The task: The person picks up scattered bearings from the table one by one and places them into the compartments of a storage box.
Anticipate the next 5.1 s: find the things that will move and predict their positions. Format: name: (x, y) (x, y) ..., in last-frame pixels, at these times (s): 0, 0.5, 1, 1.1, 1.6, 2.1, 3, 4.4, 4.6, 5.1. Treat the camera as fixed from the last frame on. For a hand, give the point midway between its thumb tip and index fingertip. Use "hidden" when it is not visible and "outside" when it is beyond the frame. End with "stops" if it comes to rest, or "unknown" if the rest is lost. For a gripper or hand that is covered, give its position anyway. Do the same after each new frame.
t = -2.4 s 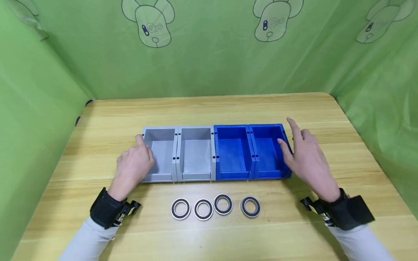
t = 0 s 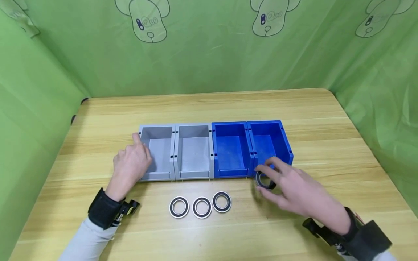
black and silver ring bearing: (266, 178) (276, 152) (276, 138) (276, 136) (267, 136) (263, 138) (261, 144) stops
right hand: (258, 179) (269, 153) (268, 140) (268, 139) (261, 137) (258, 138) (258, 144) (215, 176) (211, 190) (211, 204)

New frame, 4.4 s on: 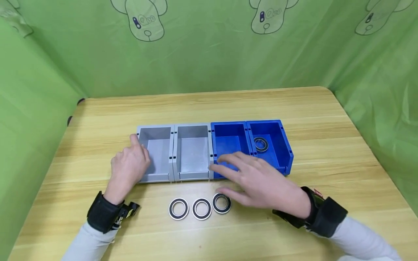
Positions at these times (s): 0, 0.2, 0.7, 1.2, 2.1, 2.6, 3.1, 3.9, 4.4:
black and silver ring bearing: (221, 203) (221, 203) (221, 203) (221, 203) (222, 197) (225, 189) (231, 167) (233, 136) (228, 139)
right hand: (215, 178) (210, 191) (211, 206) (217, 207) (218, 199) (220, 191) (226, 169) (227, 139) (222, 142)

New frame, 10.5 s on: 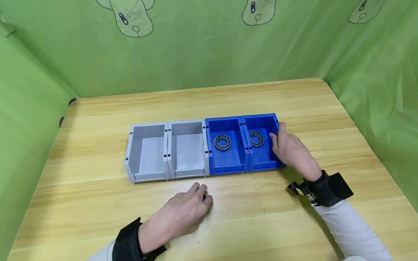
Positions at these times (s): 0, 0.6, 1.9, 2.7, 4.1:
black and silver ring bearing: (201, 201) (197, 185) (191, 139) (192, 141) (191, 146)
left hand: (206, 206) (205, 189) (198, 144) stops

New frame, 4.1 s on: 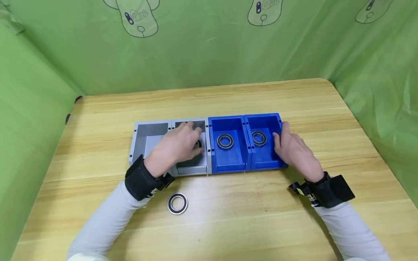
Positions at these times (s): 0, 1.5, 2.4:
left hand: (202, 143) (189, 205) (183, 203)

